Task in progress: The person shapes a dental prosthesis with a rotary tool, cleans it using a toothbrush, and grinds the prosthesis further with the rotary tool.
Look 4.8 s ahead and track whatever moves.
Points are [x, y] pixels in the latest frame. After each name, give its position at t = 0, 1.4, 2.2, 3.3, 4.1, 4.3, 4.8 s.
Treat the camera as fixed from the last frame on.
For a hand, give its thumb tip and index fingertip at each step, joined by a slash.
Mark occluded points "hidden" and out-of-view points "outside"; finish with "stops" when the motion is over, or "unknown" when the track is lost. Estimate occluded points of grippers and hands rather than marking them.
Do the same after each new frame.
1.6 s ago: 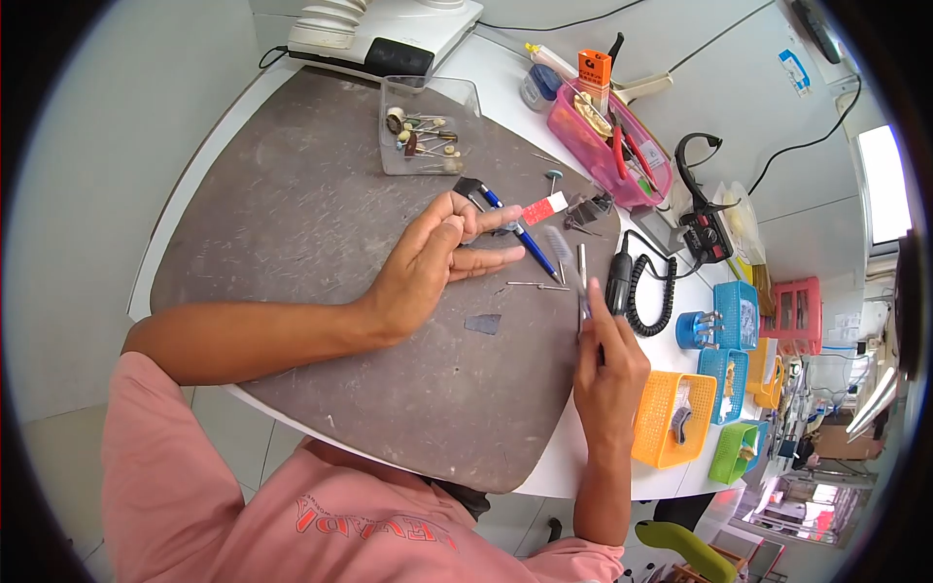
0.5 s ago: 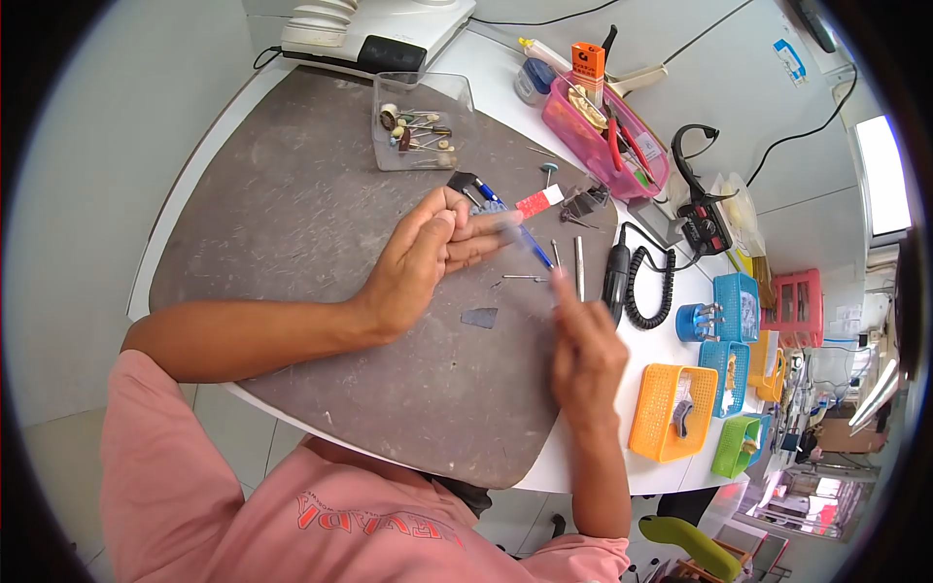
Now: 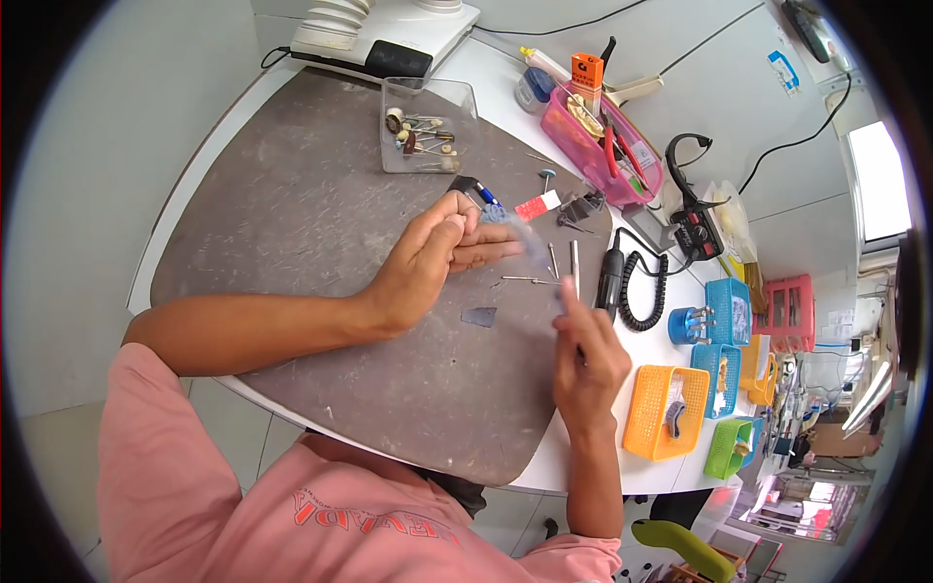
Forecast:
blue-handled toothbrush: [561, 294] [568, 304] [561, 306] [592, 301] [564, 309] [563, 309] [574, 310]
left hand: [461, 211]/[471, 231] [503, 250]/[509, 242] [499, 249]/[502, 244] [500, 251]/[503, 242] [499, 257]/[500, 241] [500, 258]/[500, 233] [502, 261]/[503, 229]
right hand: [563, 315]/[571, 272] [578, 322]/[577, 288] [570, 326]/[572, 282] [594, 321]/[603, 281] [571, 325]/[573, 284] [570, 327]/[570, 285] [581, 330]/[586, 288]

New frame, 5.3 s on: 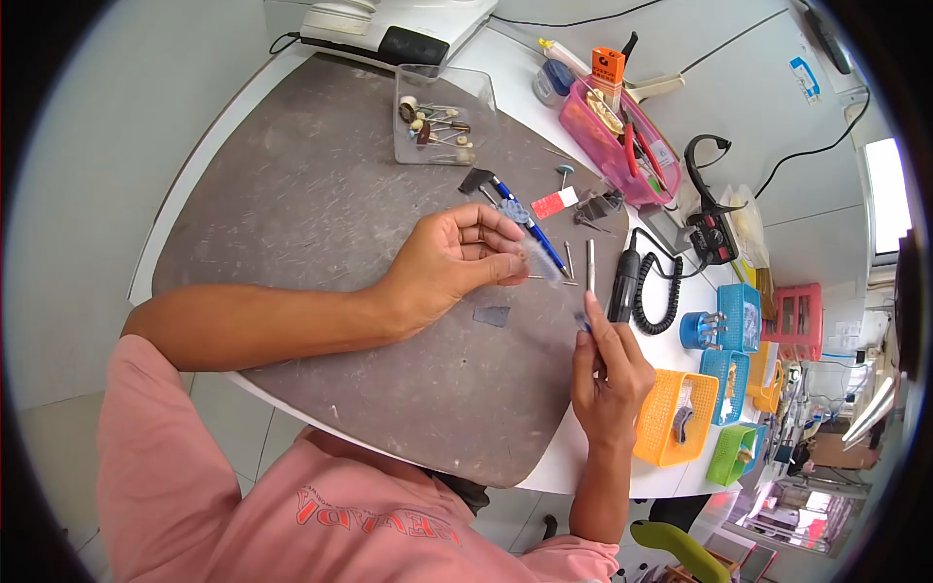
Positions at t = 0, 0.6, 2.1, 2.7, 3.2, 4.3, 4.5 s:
blue-handled toothbrush: [580, 313] [591, 309] [580, 307] [545, 289] stops
left hand: [516, 259]/[520, 236] [517, 251]/[525, 242] [520, 253]/[522, 248] [499, 238]/[500, 256] [517, 230]/[513, 242] [526, 266]/[528, 265] [528, 265]/[528, 266]
right hand: [587, 333]/[592, 289] [599, 326]/[608, 285] [584, 333]/[587, 293] outside/[591, 546] outside outside outside

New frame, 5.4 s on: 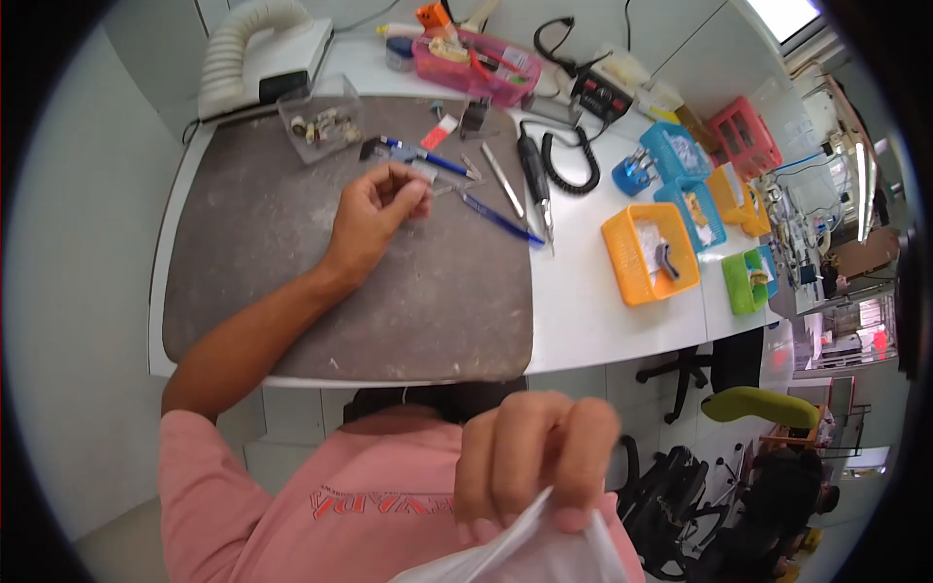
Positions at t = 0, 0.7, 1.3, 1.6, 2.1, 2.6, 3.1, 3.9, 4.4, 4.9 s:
black rotary tool handpiece: [536, 182] [536, 182] [568, 184] [514, 207] [505, 230] stops
left hand: [421, 181]/[427, 181] [418, 186]/[424, 184] [414, 195]/[420, 192] [404, 195]/[407, 190] stops
right hand: [622, 502]/[556, 513] [536, 179]/[566, 195] [506, 172]/[509, 182] [446, 190]/[441, 160] [432, 213]/[447, 190] [432, 210]/[446, 196] stops

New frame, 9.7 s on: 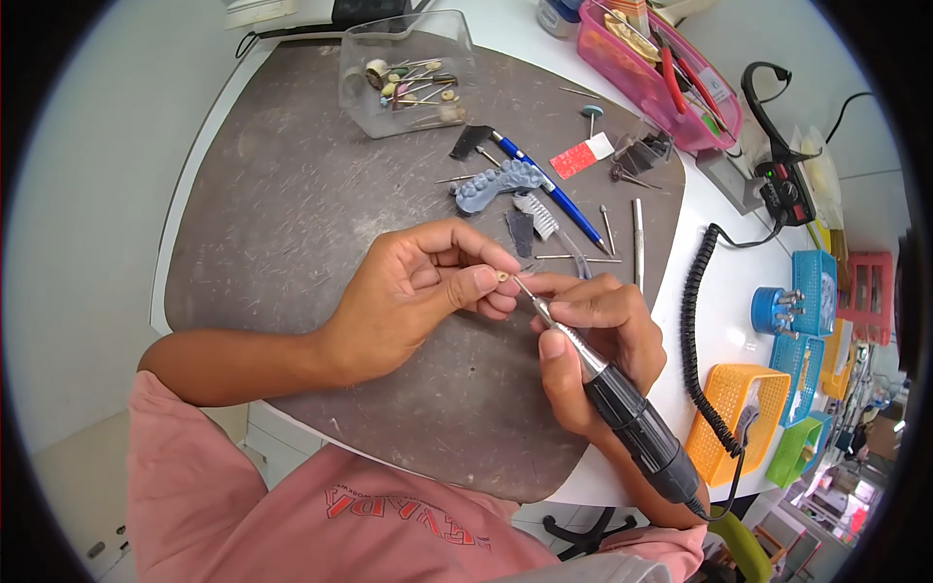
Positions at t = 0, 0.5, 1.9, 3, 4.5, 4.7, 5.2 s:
black rotary tool handpiece: [622, 407] [635, 409] [625, 409] [638, 409] [656, 412] stops

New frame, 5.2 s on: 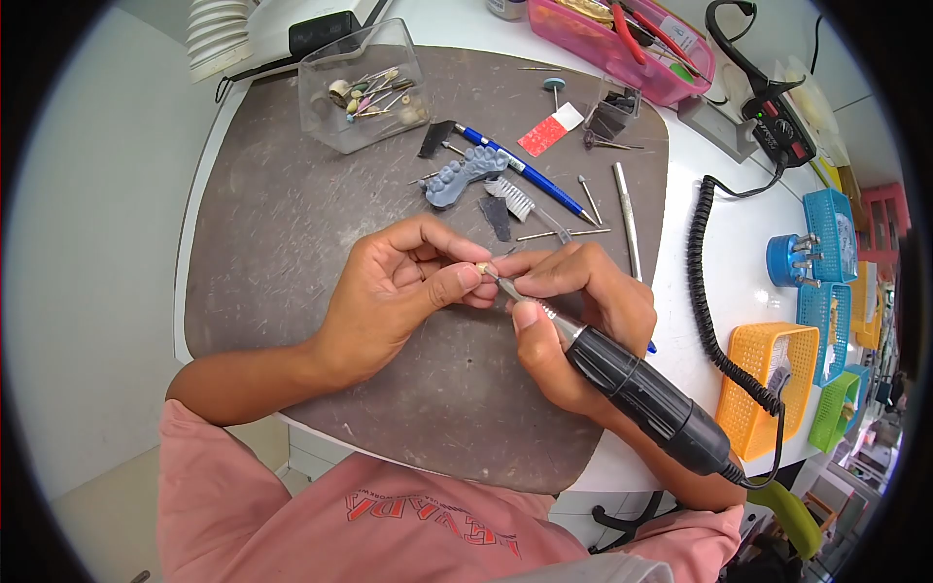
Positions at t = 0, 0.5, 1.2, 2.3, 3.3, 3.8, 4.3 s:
blue-handled toothbrush: [564, 238] [564, 238] [564, 238] [593, 255] [590, 309] [583, 311] [580, 309]
black rotary tool handpiece: [627, 380] [630, 388] [752, 259] [644, 227] stops
small tooth-colored dental prosthesis: [479, 262] [479, 262] hidden [463, 240] stops
right hand: [518, 304]/[529, 283] [529, 306]/[539, 287] [700, 244]/[701, 253] [615, 272]/[598, 248] [603, 324]/[579, 269] [589, 323]/[576, 270] [592, 313]/[573, 266]

